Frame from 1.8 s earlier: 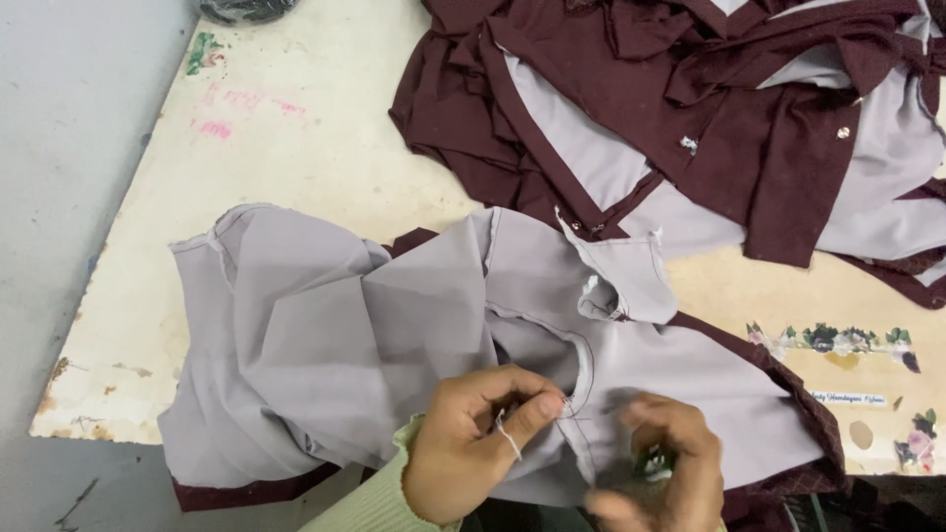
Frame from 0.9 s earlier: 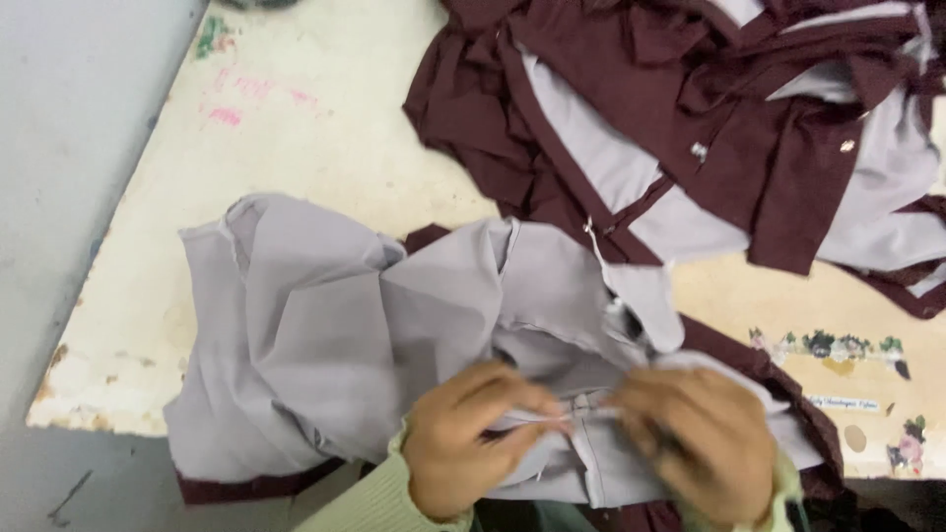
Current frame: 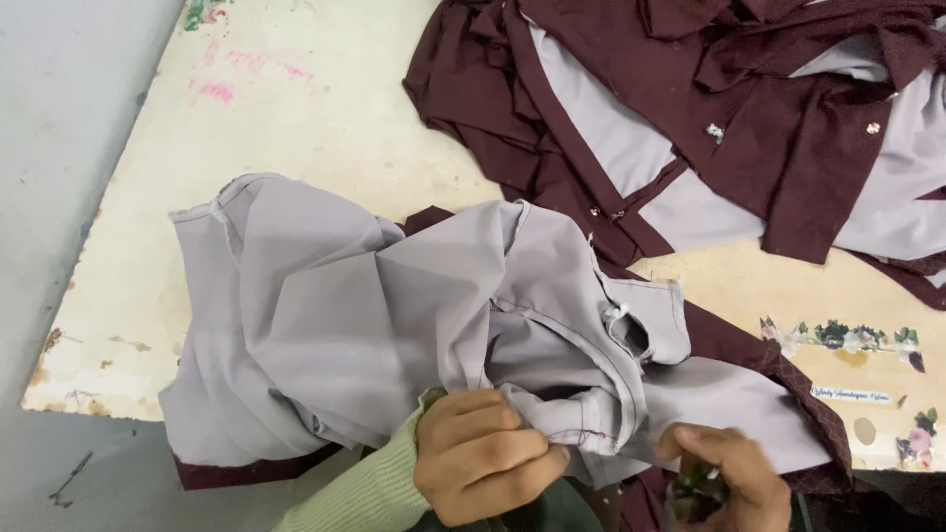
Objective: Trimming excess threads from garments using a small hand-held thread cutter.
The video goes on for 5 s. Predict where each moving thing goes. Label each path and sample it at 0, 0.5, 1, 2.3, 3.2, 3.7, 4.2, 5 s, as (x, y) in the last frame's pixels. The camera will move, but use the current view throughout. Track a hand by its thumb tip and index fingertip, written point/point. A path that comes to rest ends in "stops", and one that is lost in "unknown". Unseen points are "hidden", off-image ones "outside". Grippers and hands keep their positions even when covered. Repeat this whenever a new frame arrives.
maroon garment with grey lining: (458, 337) (455, 334) (461, 338) (452, 337) (465, 349) (549, 345) (486, 357) (489, 354)
green and black thread cutter: (695, 488) (682, 471) hidden (657, 454) hidden hidden hidden (734, 427)
left hand: (552, 428)/(559, 447) (537, 448)/(562, 458) (574, 448)/(583, 451) (562, 435)/(576, 443) (619, 286)/(568, 260) (688, 512)/(699, 486) (617, 316)/(609, 308) (671, 427)/(630, 363)
right hand: (656, 490)/(679, 431) (652, 490)/(686, 423) (607, 437)/(606, 438) (641, 461)/(643, 429) (555, 440)/(583, 387) unknown

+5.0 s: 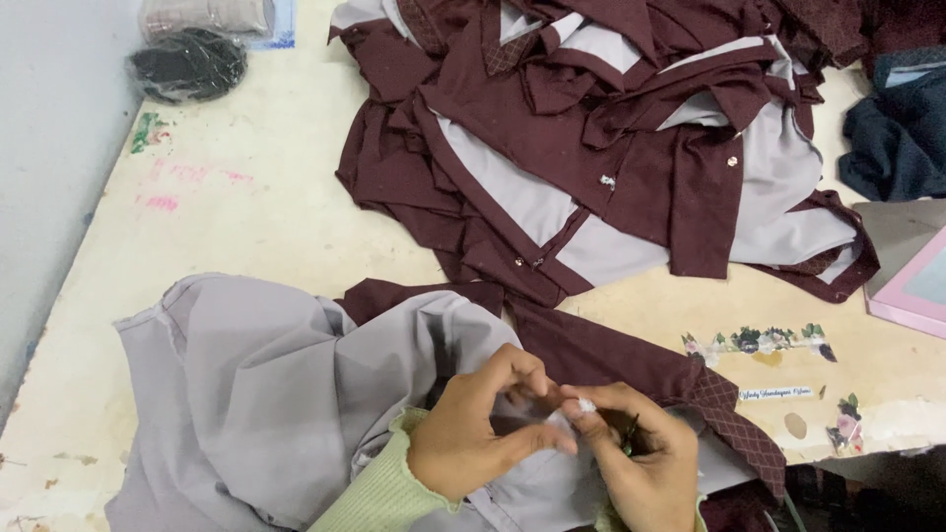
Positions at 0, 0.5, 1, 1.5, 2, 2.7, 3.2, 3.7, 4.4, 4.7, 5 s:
maroon garment with grey lining: (414, 406) (398, 408) (416, 408) (427, 399) (440, 370) (432, 381) stops
green and black thread cutter: (633, 436) (658, 405) (624, 425) (624, 417) (620, 456) (626, 512) (652, 468) (655, 486) (666, 479) stops
left hand: (574, 445)/(537, 393) (555, 436)/(573, 404) (573, 452)/(598, 409) (575, 439)/(597, 396) (555, 388)/(568, 355) (547, 442)/(509, 368) (549, 446)/(514, 383) (551, 439)/(525, 389) (545, 422)/(504, 368) (552, 428)/(509, 375) (565, 436)/(519, 387)
right hand: (572, 410)/(567, 393) (649, 407)/(650, 362) (599, 429)/(624, 394) (601, 421)/(625, 392) (557, 418)/(567, 408) (559, 499)/(570, 493) (613, 458)/(604, 456) (589, 457)/(595, 462) (648, 517)/(642, 449) (619, 467)/(628, 449) (610, 469)/(617, 449)

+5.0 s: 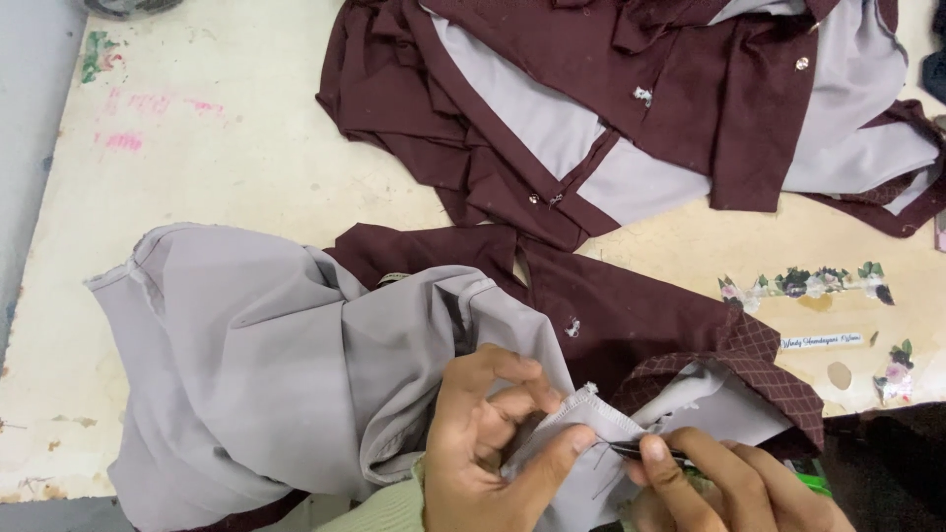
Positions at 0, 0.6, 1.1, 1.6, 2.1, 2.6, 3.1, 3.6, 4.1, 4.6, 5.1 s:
maroon garment with grey lining: (421, 369) (421, 373) (423, 372) (424, 374) (421, 376) (421, 377) (426, 382) (435, 368) (470, 379) (443, 372) (430, 375)
green and black thread cutter: (709, 465) (722, 470) (717, 466) (696, 514) (721, 473) (718, 467) (720, 435) (721, 411) (764, 443) (805, 436) (836, 431)
left hand: (592, 432)/(535, 373) (581, 431)/(532, 370) (582, 429)/(536, 376) (568, 415)/(519, 366) (572, 426)/(521, 380) (578, 428)/(534, 391) (446, 298)/(423, 261) (585, 350)/(575, 337) (670, 434)/(664, 421) (652, 438)/(647, 421) (564, 455)/(556, 453)
right hand: (640, 453)/(652, 436) (663, 449)/(670, 442) (665, 460)/(662, 446) (685, 502)/(675, 502) (650, 463)/(669, 444) (663, 454)/(648, 444) (852, 387)/(826, 394) (664, 383)/(690, 360) (763, 431)/(732, 401) (712, 420)/(686, 386) (886, 431)/(863, 420)

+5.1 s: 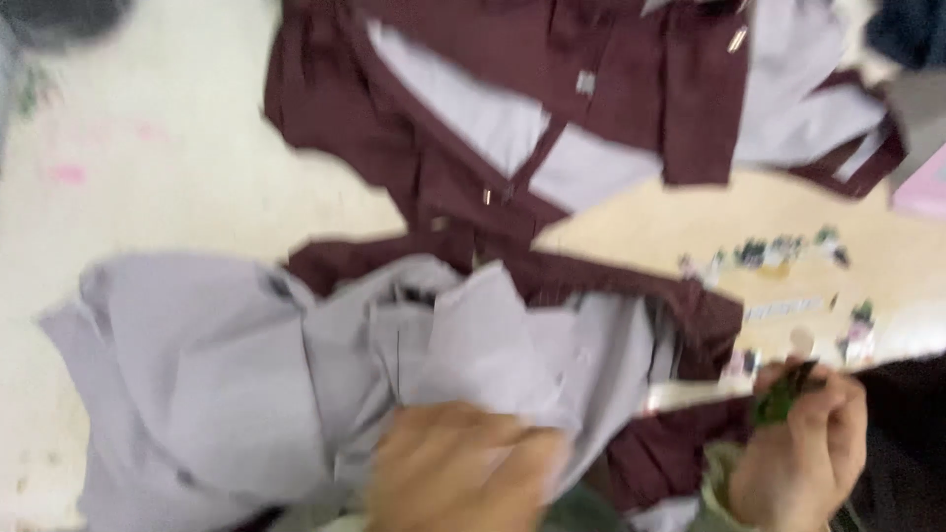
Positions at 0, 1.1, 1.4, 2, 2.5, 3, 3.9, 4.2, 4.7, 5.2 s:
maroon garment with grey lining: (377, 377) (370, 386) (372, 373) (298, 403) (286, 388) (314, 384) (312, 385) (299, 387) (321, 378) (300, 386)
green and black thread cutter: (780, 393) (637, 415) (629, 422) (614, 433) (612, 448) (609, 464) (652, 488) (620, 460) (618, 464) (615, 468)
left hand: (516, 443)/(505, 442) (562, 436)/(557, 414) (329, 404)/(337, 410) (435, 457)/(449, 425) (493, 428)/(485, 448) (528, 431)/(522, 440) (499, 431)/(493, 460) (506, 443)/(499, 466) (504, 444)/(511, 454) (497, 448)/(500, 455)
right hand: (824, 389)/(805, 380) (614, 415)/(612, 394) (717, 451)/(707, 411) (565, 427)/(583, 404) (668, 475)/(676, 431) (552, 448)/(559, 443) (621, 502)/(607, 448) (559, 463)/(561, 439) (537, 470)/(536, 463) (647, 463)/(649, 467)

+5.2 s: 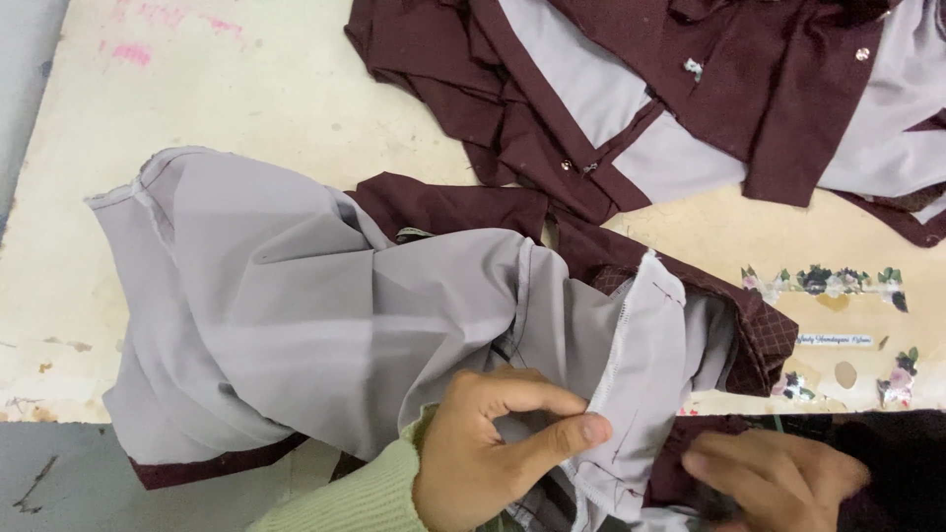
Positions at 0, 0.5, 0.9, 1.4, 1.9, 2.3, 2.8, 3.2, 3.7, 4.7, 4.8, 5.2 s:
maroon garment with grey lining: (429, 322) (428, 324) (416, 317) (439, 321) (448, 331) (439, 324) (433, 319) (428, 332) (469, 198) (434, 249) (442, 233) (475, 239)
green and black thread cutter: (714, 466) (714, 470) (691, 490) (723, 502) (680, 484) (674, 515) (750, 376) (722, 346) (691, 344) (632, 339) (616, 341) (722, 340)
left hand: (606, 424)/(597, 431) (617, 425)/(599, 432) (606, 412)/(590, 428) (596, 399)/(586, 414) (610, 409)/(598, 425) (595, 399)/(589, 417) (488, 361)/(497, 357) (460, 318)/(493, 272) (179, 235)/(171, 207) (550, 274)/(523, 254) (555, 257)/(527, 226) (565, 226)/(545, 243)
right hand: (694, 465)/(690, 469) (627, 467)/(641, 436) (655, 491)/(661, 443) (718, 523)/(691, 450) (675, 478)/(675, 449) (562, 477)/(571, 504) (747, 375)/(761, 319) (661, 350)/(692, 292) unknown

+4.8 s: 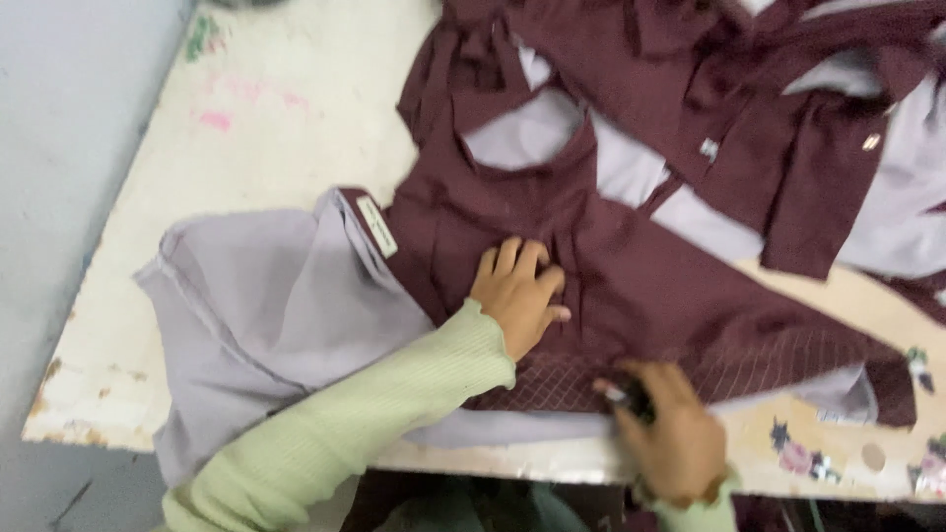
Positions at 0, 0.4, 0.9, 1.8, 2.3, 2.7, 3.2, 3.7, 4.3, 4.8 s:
maroon garment with grey lining: (473, 288) (501, 305) (502, 303) (474, 323) (471, 333) (476, 347) (494, 340) (501, 336) (496, 337) (492, 345)
green and black thread cutter: (633, 399) (730, 405) (652, 410) (665, 435) (663, 452) (651, 425) hidden hidden (659, 463) (713, 448)
left hand: (575, 315)/(551, 285) (586, 291)/(568, 305) (608, 334)/(593, 297) (597, 370)/(587, 344) (570, 408)/(575, 360) (542, 359)/(538, 321) (572, 331)/(555, 344) (598, 362)/(580, 370) (602, 376)/(584, 391) (577, 392)/(640, 414)
right hand: (601, 392)/(619, 365) (733, 408)/(713, 361) (604, 374)/(603, 373) (626, 414)/(632, 410) (604, 464)/(639, 392) (612, 411)/(638, 361) (659, 421)/(651, 408) (621, 458)/(615, 455) (636, 466)/(644, 450) (653, 421)/(666, 393)

